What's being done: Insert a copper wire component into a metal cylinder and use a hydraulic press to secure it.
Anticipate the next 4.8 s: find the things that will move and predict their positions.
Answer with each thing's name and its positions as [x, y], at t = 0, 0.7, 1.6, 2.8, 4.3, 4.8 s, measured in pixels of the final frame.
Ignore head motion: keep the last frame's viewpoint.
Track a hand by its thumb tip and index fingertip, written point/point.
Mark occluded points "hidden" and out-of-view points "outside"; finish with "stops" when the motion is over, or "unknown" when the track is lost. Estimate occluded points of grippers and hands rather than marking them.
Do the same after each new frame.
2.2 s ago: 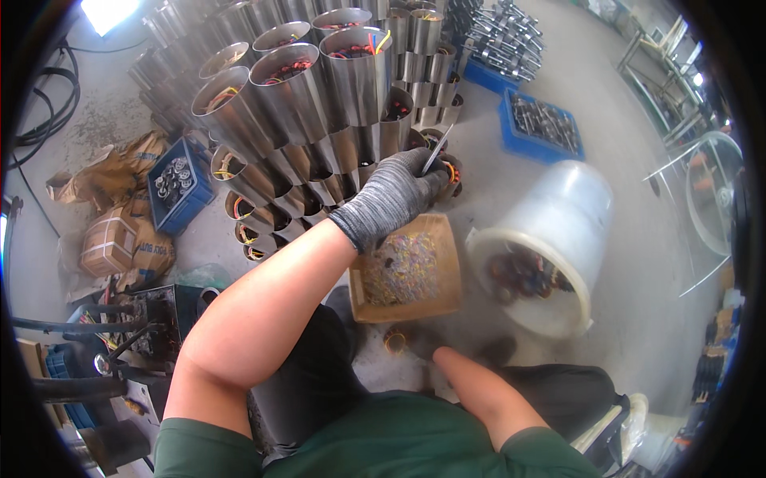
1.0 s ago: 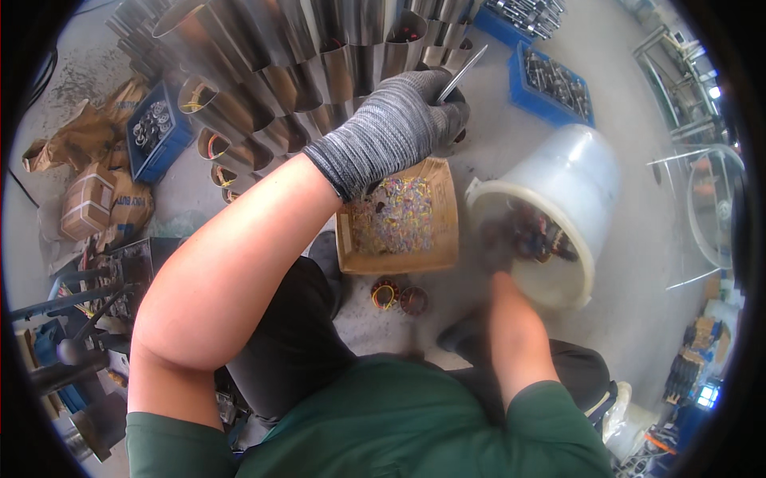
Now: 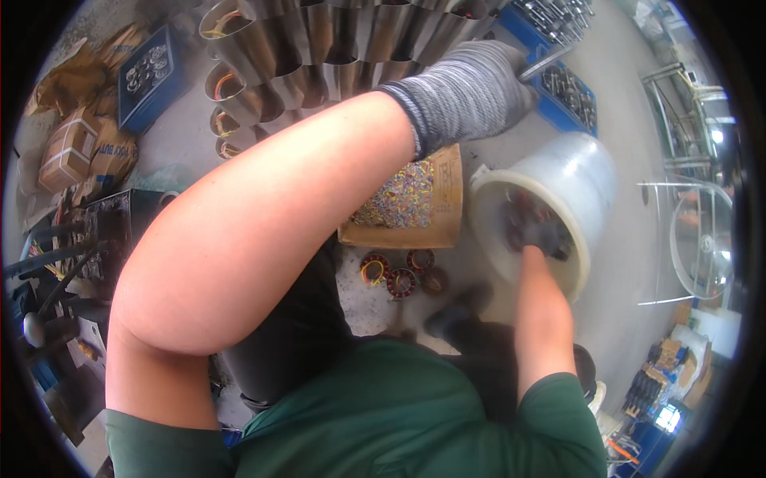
pointed metal snips: [545, 63] [553, 71] [531, 72] [535, 117] [511, 114] [511, 114]
copper-wound stator ring: hidden hidden [485, 278] [393, 258] stops
left hand: [530, 96]/[514, 85] [539, 104]/[521, 98] [521, 115]/[506, 97] [519, 141]/[516, 123] [492, 143]/[489, 123] [492, 141]/[486, 122]
right hand: [524, 213]/[551, 211] [519, 241]/[531, 232] [499, 262]/[498, 257] [434, 268]/[431, 269] [486, 247]/[493, 233] [482, 233]/[482, 215]

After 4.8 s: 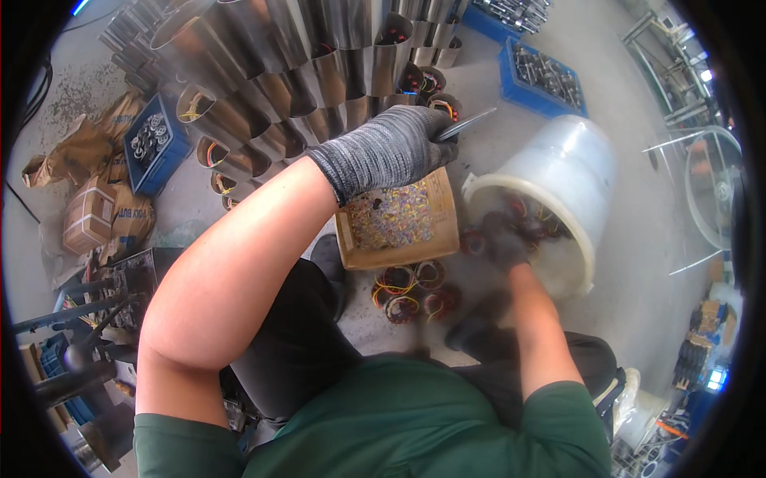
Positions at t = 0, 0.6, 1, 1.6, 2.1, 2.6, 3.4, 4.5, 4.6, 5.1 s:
copper-wound stator ring: [481, 244] [451, 317] [398, 304] [393, 291] stops
copper-wound stator ring: hidden hidden hidden hidden [482, 255] [425, 280] stops
right hand: [491, 241]/[488, 223] [461, 310]/[456, 285] [409, 319]/[398, 307] [477, 245]/[491, 222] [480, 272]/[483, 258] [437, 312]/[430, 301] [525, 228]/[538, 230] [457, 267]/[468, 262] [459, 263]/[471, 262] [491, 247]/[499, 221]

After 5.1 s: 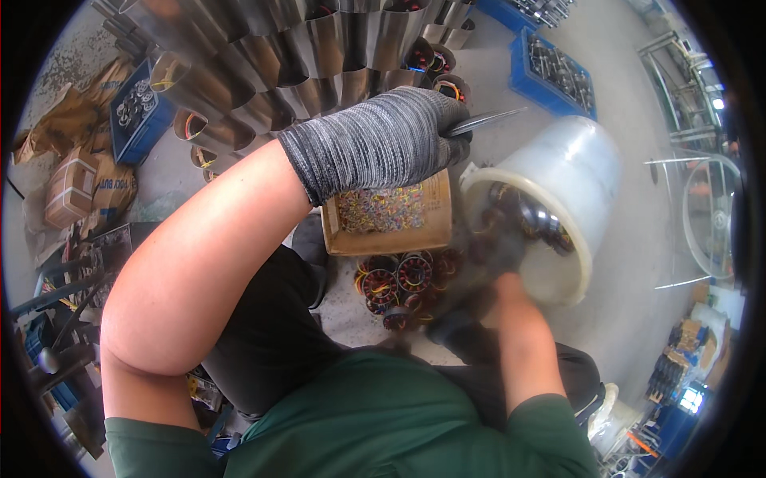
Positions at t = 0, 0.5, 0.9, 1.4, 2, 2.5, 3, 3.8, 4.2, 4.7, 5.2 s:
pointed metal snips: [486, 119] [484, 123] [494, 129] [489, 123] [507, 133] [521, 152] [502, 143] [510, 147] [520, 152] [528, 158] [503, 138]
left hand: [460, 151]/[464, 124] [456, 153]/[465, 126] [465, 158]/[467, 138] [462, 153]/[465, 131] [482, 164]/[480, 145] [498, 178]/[496, 160] [477, 171]/[482, 147] [475, 174]/[480, 150] [487, 176]/[489, 158] [493, 178]/[492, 158] [474, 167]/[474, 146]
right hand: [483, 241]/[494, 215] [476, 249]/[472, 232] [457, 284]/[465, 265] [499, 236]/[495, 212] [462, 281]/[474, 268] [455, 290]/[461, 276] [501, 245]/[511, 241] [476, 296]/[470, 285] [463, 301]/[467, 278] [475, 300]/[471, 282] [486, 252]/[493, 221]

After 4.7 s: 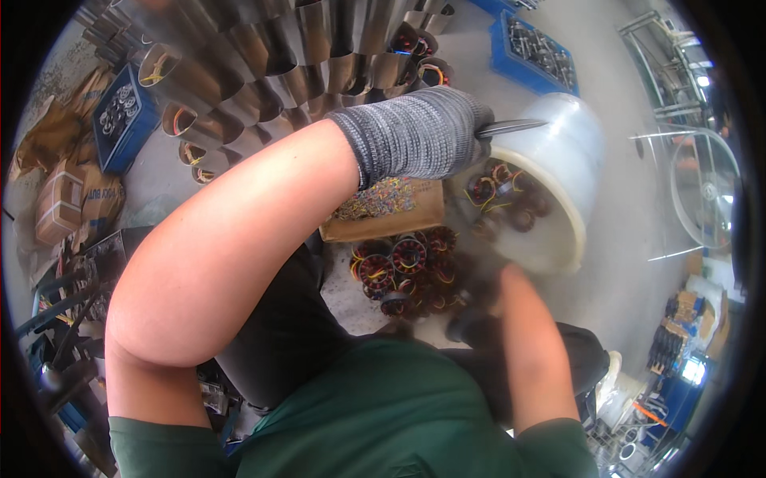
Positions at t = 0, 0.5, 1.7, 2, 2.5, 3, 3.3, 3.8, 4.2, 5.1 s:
pointed metal snips: [511, 127] [485, 109] [499, 121] [500, 124] [483, 120] [505, 121] [507, 122] [499, 124] [500, 126] [474, 121]
copper-wound stator ring: hidden hidden hidden hidden hidden [487, 207] [450, 240] [383, 269] stops
left hand: [480, 148]/[476, 129] [460, 138]/[457, 119] [464, 148]/[462, 130] [456, 150]/[456, 133] [444, 145]/[450, 126] [461, 145]/[462, 136] [460, 148]/[460, 135] [464, 147]/[463, 133] [466, 151]/[465, 133] [445, 145]/[450, 126]
right hand: [470, 276]/[465, 259] [477, 228]/[480, 197] [434, 294]/[425, 274] [463, 217]/[465, 197] [470, 186]/[484, 167] [475, 207]/[477, 189] [456, 249]/[446, 232] [386, 302]/[384, 273] [455, 237]/[457, 220] [465, 250]/[459, 242]

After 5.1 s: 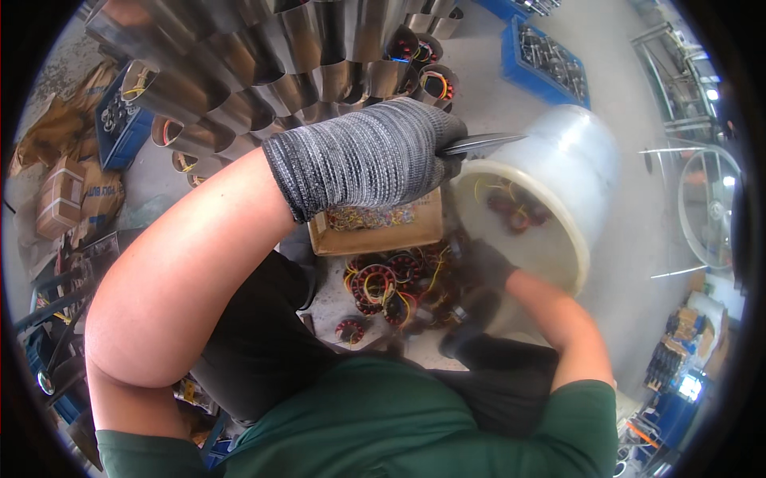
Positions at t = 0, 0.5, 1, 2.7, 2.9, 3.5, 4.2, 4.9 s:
pointed metal snips: [481, 142] [490, 139] [479, 139] [485, 128] [459, 129] [517, 146] [521, 153] [476, 128]
left hand: [447, 168]/[455, 145] [456, 168]/[467, 143] [443, 164]/[451, 144] [418, 157]/[424, 136] [429, 153]/[430, 132] [467, 167]/[467, 153] [459, 170]/[454, 167] [420, 155]/[427, 136]
right hand: [466, 267]/[461, 259] [508, 224]/[516, 210] [489, 222]/[503, 210] [553, 193]/[556, 187] [512, 187]/[525, 184] [498, 254]/[495, 264] [517, 209]/[520, 212] [511, 192]/[524, 183]

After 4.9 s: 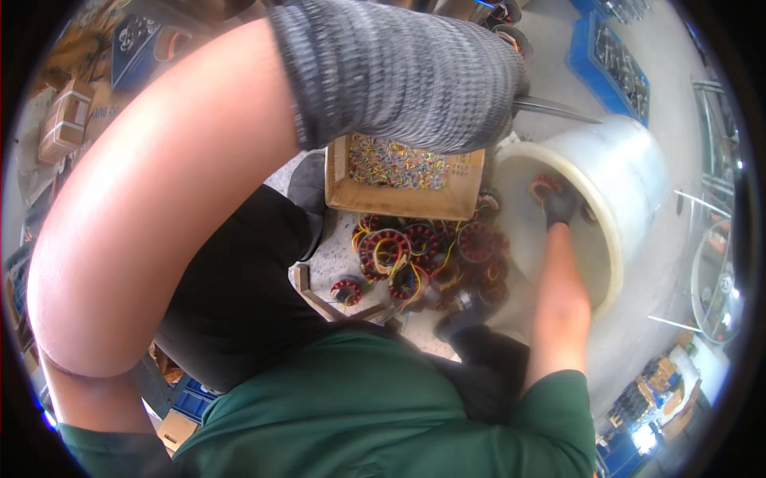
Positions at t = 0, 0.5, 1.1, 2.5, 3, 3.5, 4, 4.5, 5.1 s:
white plastic bucket: [582, 213] [582, 213] [582, 213] [582, 213] [613, 209] [610, 202] [605, 196] [609, 198] [612, 191]
pointed metal snips: [555, 110] [600, 143] [577, 129] [543, 106] [563, 167] [536, 154] [529, 152] [529, 153] [514, 143]
copper-wound stator ring: [546, 191] [461, 259] [399, 255] [399, 255] hidden hidden hidden hidden hidden
left hand: [479, 122]/[490, 101] [491, 151]/[499, 128] [462, 133]/[471, 116] [471, 125]/[483, 98] [547, 186]/[559, 152] [538, 172]/[533, 139] [536, 175]/[521, 143] [537, 172]/[523, 147] [525, 161]/[506, 140]
right hand: [538, 181]/[552, 175] [478, 246]/[499, 211] [537, 192]/[543, 170] [500, 213]/[517, 209] [505, 226]/[513, 225] [476, 260]/[482, 241] [493, 225]/[500, 224] [490, 240]/[500, 222] [597, 273]/[617, 262]

